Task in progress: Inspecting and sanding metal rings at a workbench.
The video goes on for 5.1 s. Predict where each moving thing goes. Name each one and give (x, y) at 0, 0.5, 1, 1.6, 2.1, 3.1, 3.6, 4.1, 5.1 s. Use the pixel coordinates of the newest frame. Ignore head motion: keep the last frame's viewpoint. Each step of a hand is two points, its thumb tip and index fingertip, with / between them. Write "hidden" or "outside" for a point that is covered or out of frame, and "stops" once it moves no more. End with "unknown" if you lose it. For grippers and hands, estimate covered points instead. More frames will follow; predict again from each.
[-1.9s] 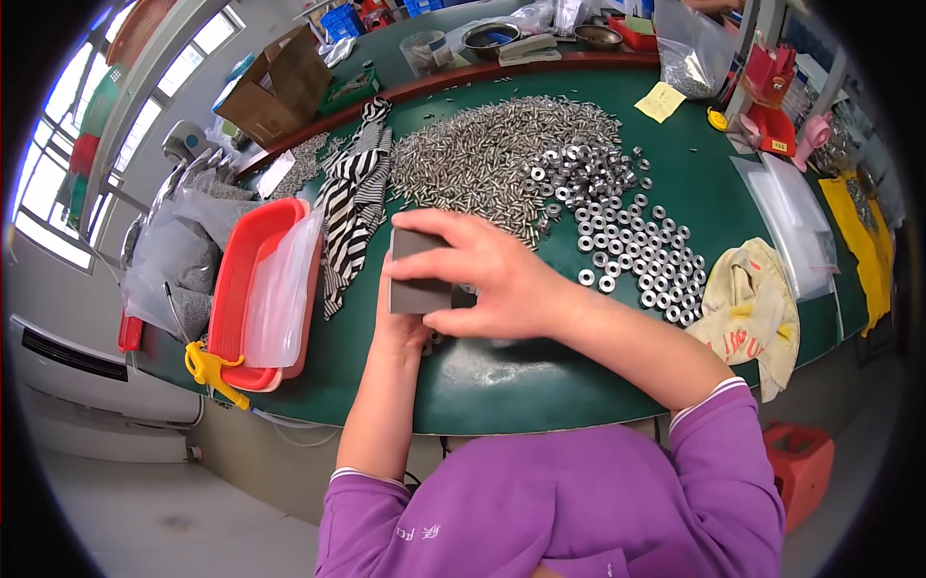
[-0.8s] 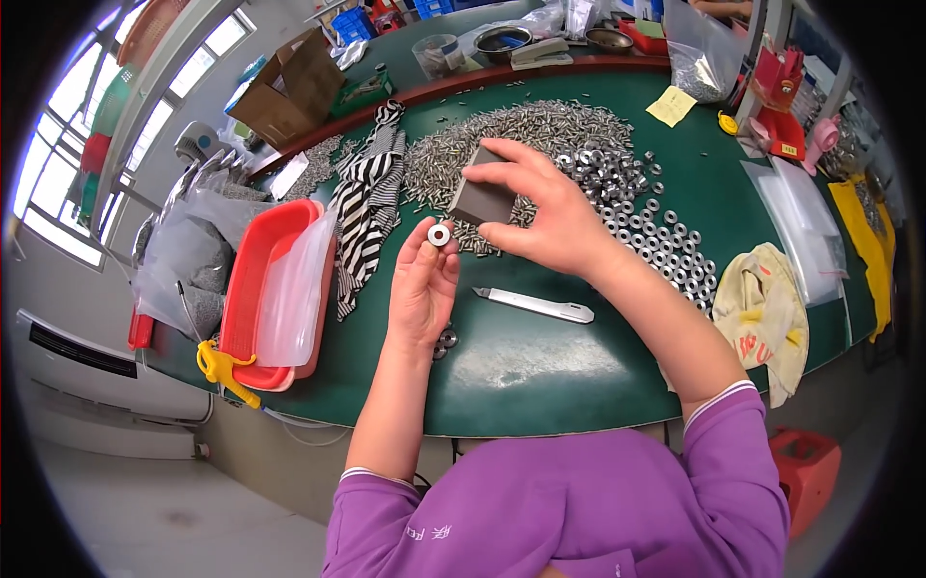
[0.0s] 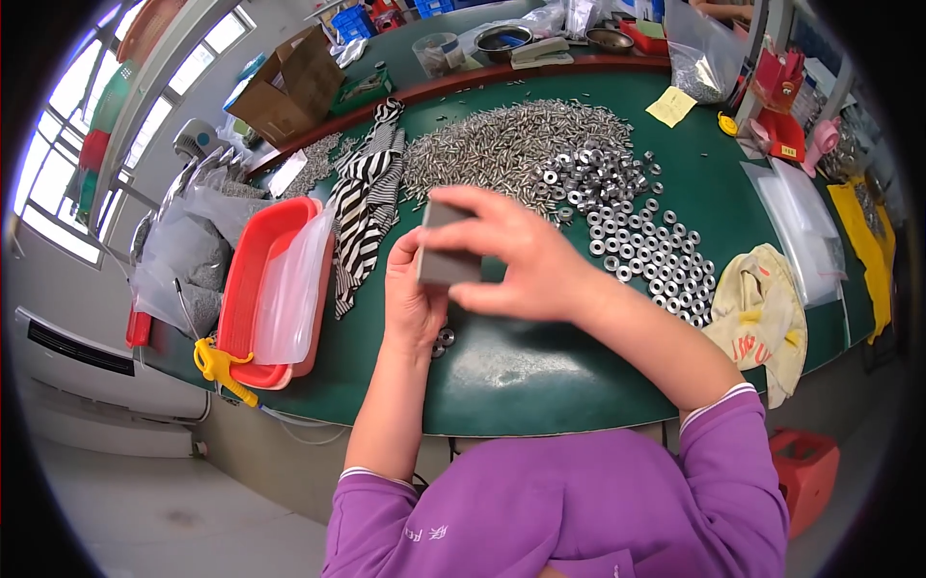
gray sanding block: (450, 243) (441, 271) (470, 202) (493, 175) (438, 281) (455, 227) (506, 172) (496, 182) (490, 196)
left hand: (424, 248)/(424, 226) (429, 248)/(436, 220) (430, 253)/(431, 229) (430, 252)/(427, 231) (417, 243)/(437, 227) (433, 246)/(438, 228) (437, 251)/(434, 232) (446, 247)/(436, 220) (448, 250)/(417, 210)
right hand: (467, 286)/(432, 239) (461, 297)/(425, 251) (477, 252)/(454, 194) (491, 224)/(477, 167) (457, 309)/(421, 264) (471, 276)/(442, 220) (498, 221)/(484, 168) (502, 217)/(488, 160) (490, 232)/(474, 176)

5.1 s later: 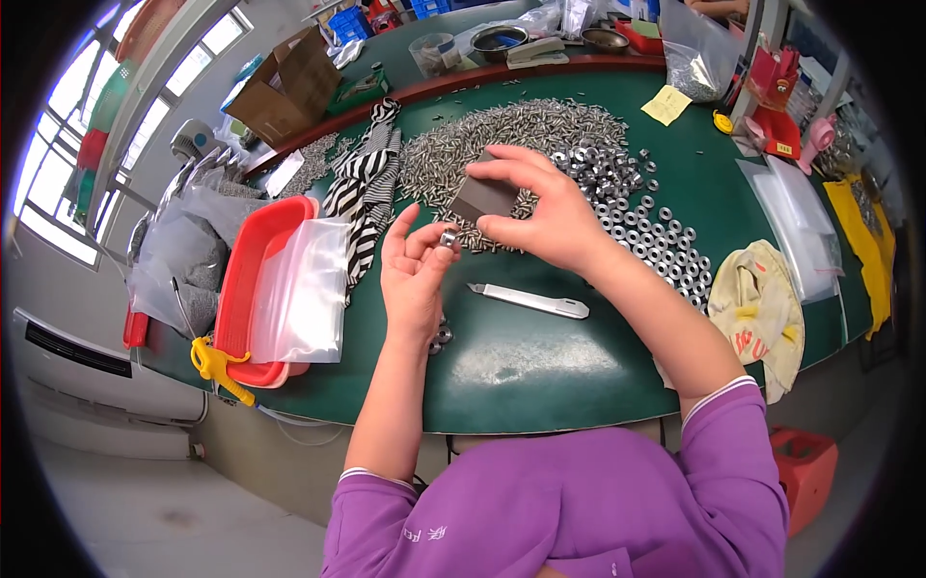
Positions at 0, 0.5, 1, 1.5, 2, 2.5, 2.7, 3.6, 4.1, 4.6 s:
gray sanding block: (486, 192) (492, 191) (442, 260) (480, 187) (485, 189) (444, 240) (469, 198) (496, 180) (499, 169) (496, 189)
shiny metal ring: (449, 238) (443, 235) (444, 235) (444, 236) (443, 234) (438, 239) (436, 241) (602, 365) (493, 277) (422, 231)
left hand: (445, 247)/(414, 208) (442, 243)/(426, 209) (437, 244)/(431, 213) (436, 244)/(414, 207) (439, 244)/(427, 209) (429, 239)/(436, 219) (428, 248)/(427, 223) (588, 385)/(603, 358) (498, 290)/(486, 265) (428, 241)/(420, 215)
right hand: (487, 228)/(471, 173) (493, 219)/(484, 168) (461, 294)/(427, 242) (485, 226)/(468, 170) (490, 223)/(476, 168) (460, 275)/(435, 219) (475, 240)/(461, 183) (488, 212)/(500, 158) (500, 200)/(502, 138) (504, 219)/(495, 161)

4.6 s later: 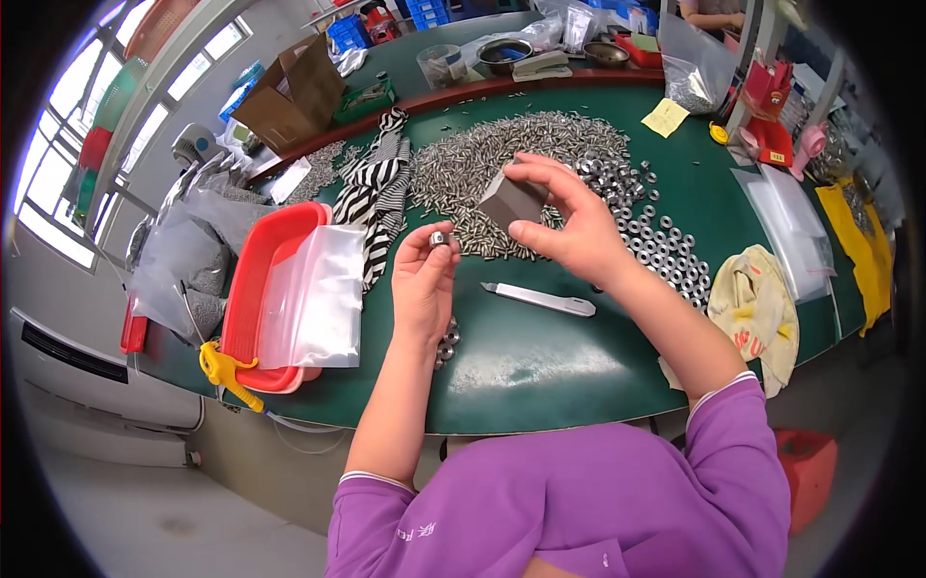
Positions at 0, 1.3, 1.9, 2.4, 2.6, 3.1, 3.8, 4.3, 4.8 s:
gray sanding block: (512, 199) (511, 204) (470, 269) (480, 242) (493, 216) (504, 204) (473, 248) (490, 222) (509, 204)
shiny metal ring: (438, 238) (465, 249) (466, 250) (467, 250) (467, 251) (468, 248) hidden hidden (467, 248)
left hand: (445, 248)/(437, 223) (451, 258)/(454, 230) (449, 251)/(456, 227) (456, 249)/(452, 228) (459, 250)/(451, 226) (458, 254)/(459, 230) (458, 256)/(456, 243) (458, 255)/(458, 244) (460, 254)/(460, 229)
right hand: (519, 227)/(511, 172) (518, 239)/(510, 182) (481, 310)/(458, 258) (485, 292)/(467, 238) (492, 261)/(479, 208) (506, 234)/(504, 182) (486, 276)/(471, 225) (494, 267)/(478, 217) (515, 236)/(508, 184)

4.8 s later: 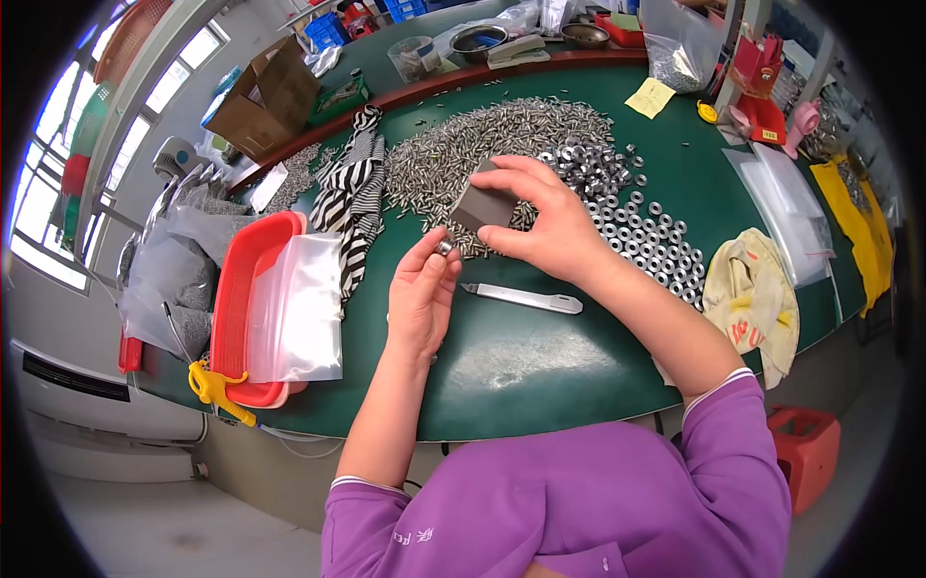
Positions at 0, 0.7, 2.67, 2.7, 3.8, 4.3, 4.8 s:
gray sanding block: (485, 201) (448, 245) (442, 269) (447, 254) (480, 200) (444, 272) (467, 216)
left hand: (436, 256)/(437, 229) (429, 251)/(428, 221) (433, 251)/(433, 222) (431, 252)/(432, 222) (436, 262)/(431, 246) (438, 256)/(435, 239) (434, 265)/(428, 251)
right hand: (493, 234)/(482, 179) (465, 279)/(444, 224) (464, 284)/(442, 232) (464, 278)/(445, 228) (483, 247)/(466, 194) (464, 303)/(434, 252) (475, 252)/(462, 197)

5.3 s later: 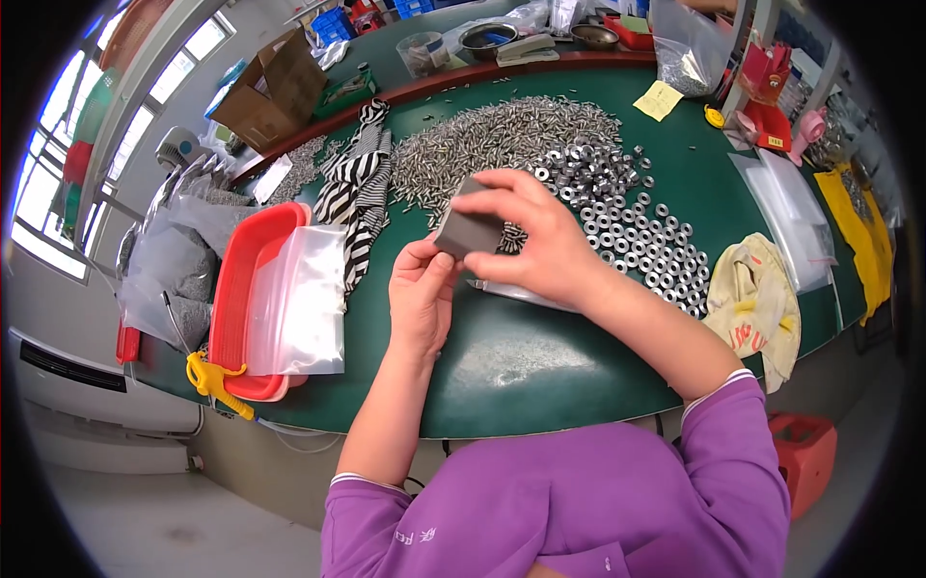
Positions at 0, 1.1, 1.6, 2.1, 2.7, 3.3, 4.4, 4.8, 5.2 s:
gray sanding block: (470, 221) (470, 225) (492, 193) (465, 225) (487, 205) (493, 200) (487, 197) (459, 238) (495, 198)
left hand: (436, 254)/(439, 242) (443, 258)/(437, 242) (444, 254)/(442, 225) (446, 254)/(434, 227) (444, 255)/(432, 221) (447, 256)/(436, 221) (444, 253)/(441, 227) (446, 253)/(441, 229) (446, 255)/(434, 224)
right hand: (479, 267)/(461, 212) (477, 277)/(456, 222) (498, 224)/(490, 168) (476, 270)/(458, 214) (491, 245)/(476, 190) (496, 232)/(486, 180) (493, 232)/(485, 176) (476, 275)/(457, 217) (497, 229)/(490, 175)

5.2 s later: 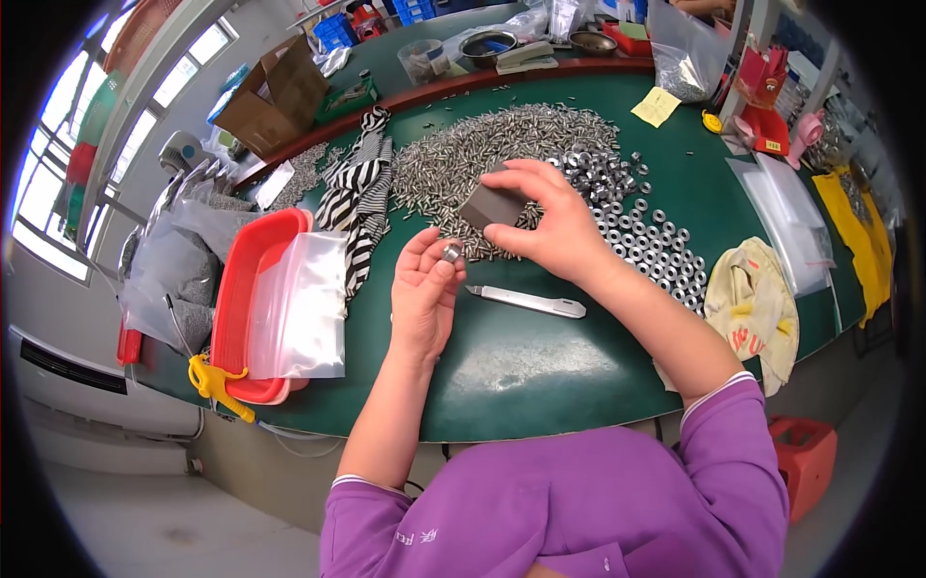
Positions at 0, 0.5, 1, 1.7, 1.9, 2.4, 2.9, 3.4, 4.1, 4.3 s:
gray sanding block: (493, 205) (455, 260) (493, 206) (490, 207) (458, 242) (481, 211) (441, 274) (530, 150) (742, 190) (690, 121)
shiny metal ring: (453, 253) (454, 253) (456, 252) (445, 253) (451, 251) (464, 248) (432, 292) (396, 341) (350, 403) (316, 412)
left hand: (445, 262)/(433, 231) (444, 260)/(443, 233) (447, 263)/(433, 228) (444, 259)/(430, 220) (421, 246)/(420, 220) (454, 260)/(436, 222) (443, 252)/(423, 216) (390, 355)/(361, 308) (347, 417)/(308, 382) (308, 428)/(302, 394)
right hand: (495, 236)/(489, 183) (471, 297)/(449, 239) (494, 238)/(486, 185) (480, 250)/(475, 195) (456, 286)/(445, 228) (489, 249)/(479, 193) (468, 299)/(438, 251) (531, 167)/(529, 116) (730, 190)/(742, 166) (687, 136)/(691, 105)

